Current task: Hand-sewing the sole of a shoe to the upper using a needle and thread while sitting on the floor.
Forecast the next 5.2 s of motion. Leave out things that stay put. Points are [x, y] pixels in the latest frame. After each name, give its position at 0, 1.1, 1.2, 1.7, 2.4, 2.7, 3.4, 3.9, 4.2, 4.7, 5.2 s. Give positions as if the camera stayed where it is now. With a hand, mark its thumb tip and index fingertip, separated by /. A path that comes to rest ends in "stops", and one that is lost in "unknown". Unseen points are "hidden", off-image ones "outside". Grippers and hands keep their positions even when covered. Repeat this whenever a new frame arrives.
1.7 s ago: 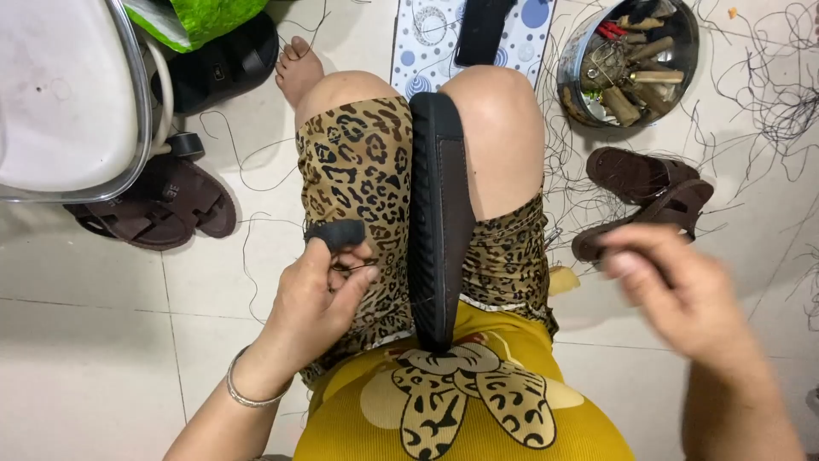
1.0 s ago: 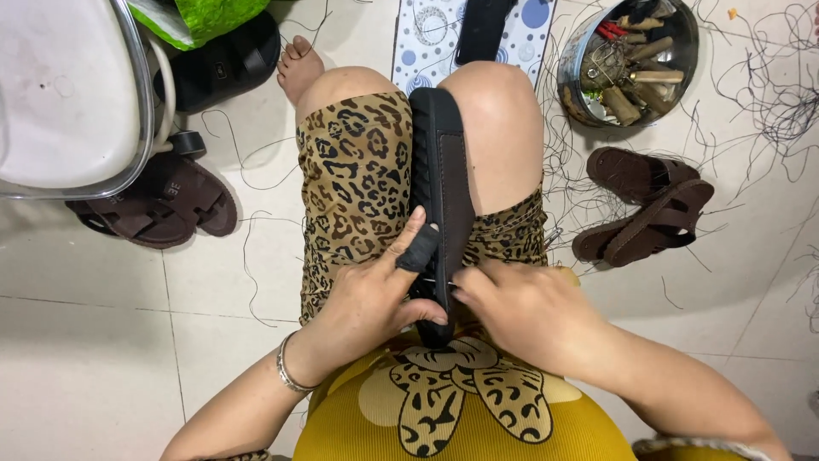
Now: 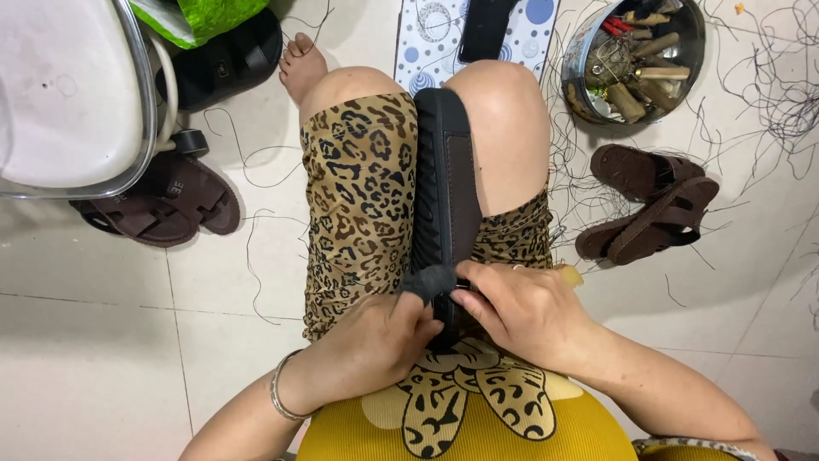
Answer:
sewing awl with metal needle: [466, 284] [480, 295] [480, 292] [500, 319] hidden hidden [485, 289] [498, 286] [465, 281] [549, 285] [518, 301]
black sewing thread: [418, 282] [426, 280] [431, 282] [435, 285] hidden hidden [427, 284] [418, 283] [414, 282] [490, 278] [491, 292]
left hand: [430, 325]/[423, 321] [404, 282]/[409, 262] [412, 287]/[416, 278] [403, 285]/[400, 295] [438, 272]/[417, 297] [319, 122]/[370, 130] [426, 294]/[402, 196] [438, 310]/[430, 213] [400, 284]/[389, 275] [419, 286]/[428, 260] [476, 335]/[479, 336]
right hand: [463, 288]/[457, 268] [486, 278]/[480, 272] [486, 281]/[481, 271] [501, 297]/[503, 294] [500, 292]/[496, 258] [476, 331]/[469, 331] [505, 305]/[471, 281] [506, 307]/[464, 274] [463, 281]/[455, 263] [563, 299]/[575, 277] [514, 287]/[498, 296]

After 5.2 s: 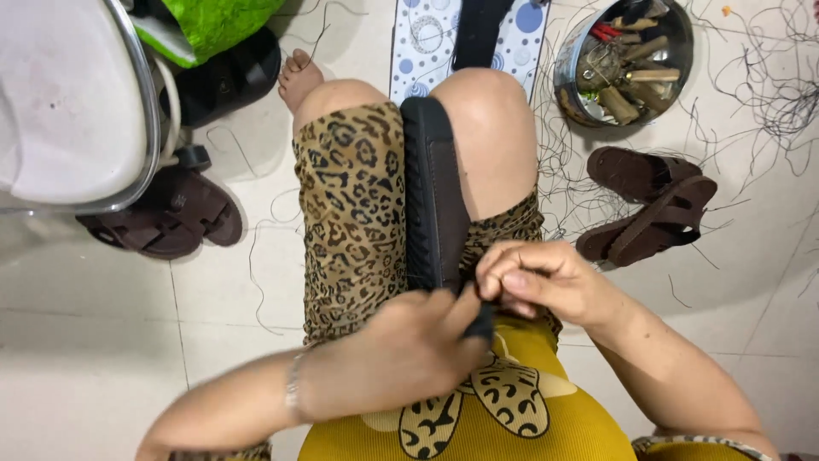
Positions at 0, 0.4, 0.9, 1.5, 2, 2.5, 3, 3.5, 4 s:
sewing awl with metal needle: [510, 299] [480, 314] hidden hidden [478, 278] [476, 268] [460, 274] [534, 285] [549, 304]
black sewing thread: [479, 289] hidden hidden hidden hidden hidden [414, 270] [482, 283] hidden
left hand: [467, 333]/[468, 334] [438, 350]/[429, 357] [396, 316]/[407, 319] [230, 127]/[253, 160] [425, 304]/[412, 215] [438, 295]/[420, 211] [398, 280]/[409, 271] [442, 314]/[408, 271] [454, 305]/[402, 253]
right hand: [503, 284]/[487, 294] [451, 322]/[433, 304] [588, 230]/[596, 187] [509, 251]/[512, 276] [493, 295]/[459, 273] [487, 280]/[467, 258] [463, 282]/[461, 252] [501, 305]/[507, 314] [517, 318]/[515, 327]

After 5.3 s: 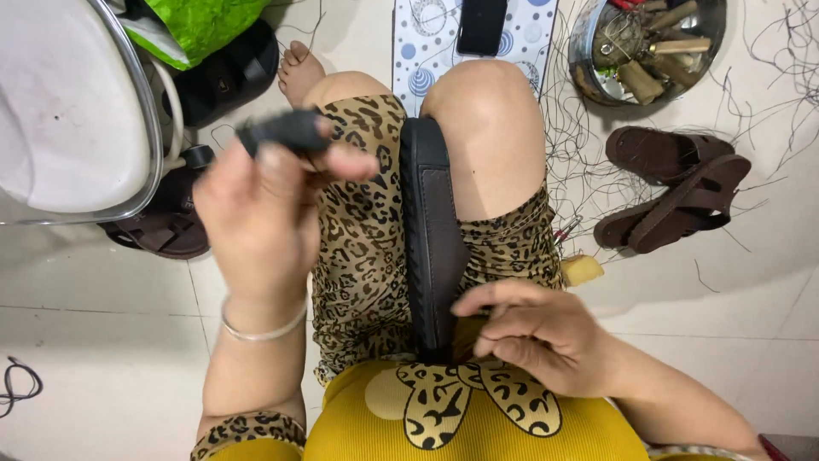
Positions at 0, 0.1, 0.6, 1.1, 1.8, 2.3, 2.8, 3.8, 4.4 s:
sewing awl with metal needle: hidden hidden hidden [484, 286] [467, 285] [536, 286] [615, 311] hidden hidden
black sewing thread: hidden hidden hidden hidden [407, 287] [395, 279] [426, 288] [492, 306] hidden
left hand: [284, 149]/[321, 121] [258, 103]/[305, 110] [314, 222]/[292, 156] [424, 320]/[406, 210] [372, 319]/[390, 307] [377, 261]/[363, 239] [450, 387]/[424, 378] [469, 371]/[479, 366] [373, 299]/[349, 317]
right hand: [490, 352]/[481, 347] [496, 320]/[499, 351] [518, 297]/[486, 259] [503, 306]/[457, 275] [470, 296]/[466, 263] [510, 306]/[493, 290] [570, 343]/[554, 304] [486, 287]/[481, 291] outside

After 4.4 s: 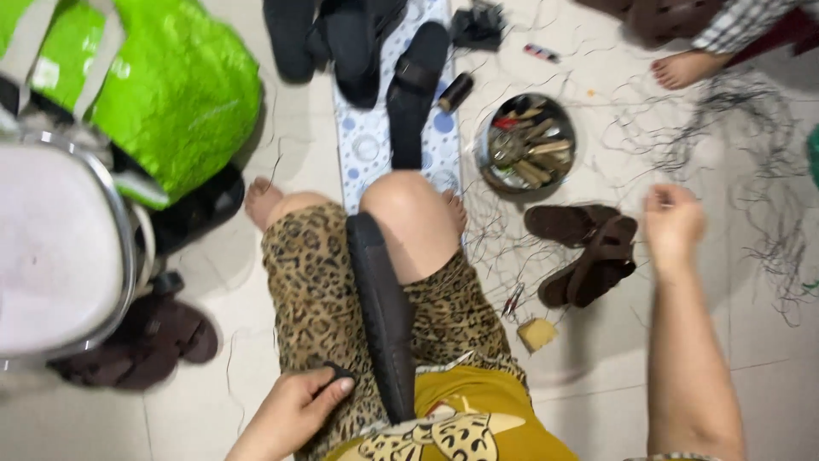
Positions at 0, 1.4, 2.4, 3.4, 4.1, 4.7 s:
black-soled sandal with brown strap: [381, 318] [390, 309] [395, 303] [387, 330] [416, 293] [382, 306]
sewing awl with metal needle: hidden [429, 341] [416, 331] [407, 337] [431, 313] [534, 296]
left hand: [343, 385]/[321, 409] [384, 382]/[360, 301] [232, 311]/[193, 322] [394, 285]/[412, 232] [375, 336]/[387, 319] [327, 342]/[326, 317]
right hand: [652, 199]/[656, 192] [448, 355]/[408, 338] [423, 342]/[414, 312] [405, 333]/[411, 333] [435, 323]/[428, 298] [521, 309]/[502, 271]

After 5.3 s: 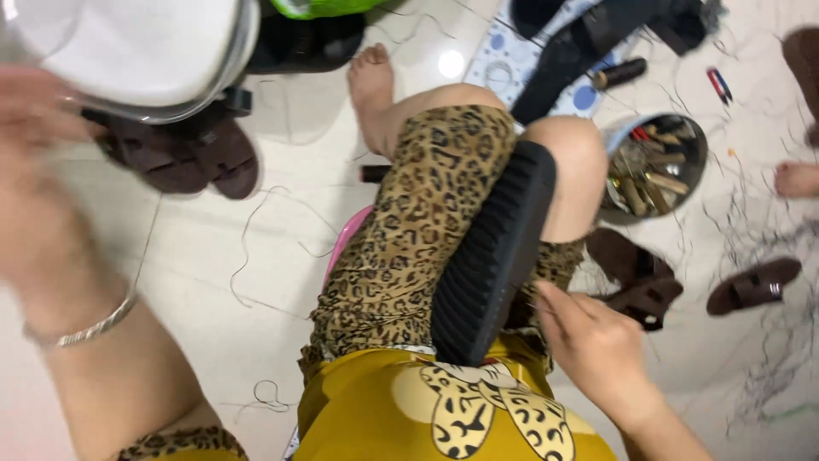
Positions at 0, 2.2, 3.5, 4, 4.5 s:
black-soled sandal with brown strap: [494, 254] [494, 254] [506, 248] [508, 247] [513, 245]
sewing awl with metal needle: hidden [611, 286] [515, 291] [513, 291] [573, 305]
black sewing thread: hidden hidden [479, 273] [469, 273] [530, 291]
left hand: [10, 123]/[49, 86] [227, 111]/[216, 94] [453, 304]/[468, 283] [445, 287]/[453, 280] [469, 289]/[477, 274]
right hand: [550, 303]/[548, 281] [600, 292]/[616, 248] [515, 302]/[523, 268] [512, 298]/[517, 263] [574, 322]/[562, 275]

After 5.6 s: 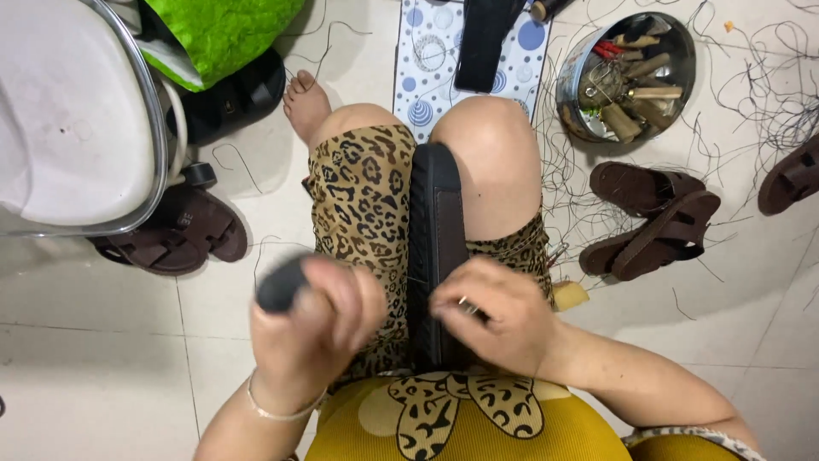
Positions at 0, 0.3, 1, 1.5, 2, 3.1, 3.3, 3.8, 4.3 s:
sewing awl with metal needle: [471, 309] [801, 157] [533, 262] [483, 284] [492, 284] [534, 283] [523, 282] [529, 295] [535, 307]
black sewing thread: hidden hidden hidden hidden hidden [483, 295] [488, 297] [418, 272] hidden
left hand: [351, 315]/[354, 307] [393, 327]/[377, 347] [230, 114]/[267, 147] [418, 315]/[416, 215] [427, 312]/[417, 207] [434, 333]/[434, 332] [465, 336]/[456, 343] [391, 275]/[399, 253] [408, 225]/[423, 206]
right hand: [455, 299]/[448, 290] [751, 148]/[760, 133] [509, 258]/[507, 277] [500, 304]/[461, 282] [497, 299]/[464, 272] [517, 298]/[505, 286] [498, 297]/[499, 310] [599, 192]/[602, 184] [510, 303]/[499, 293]

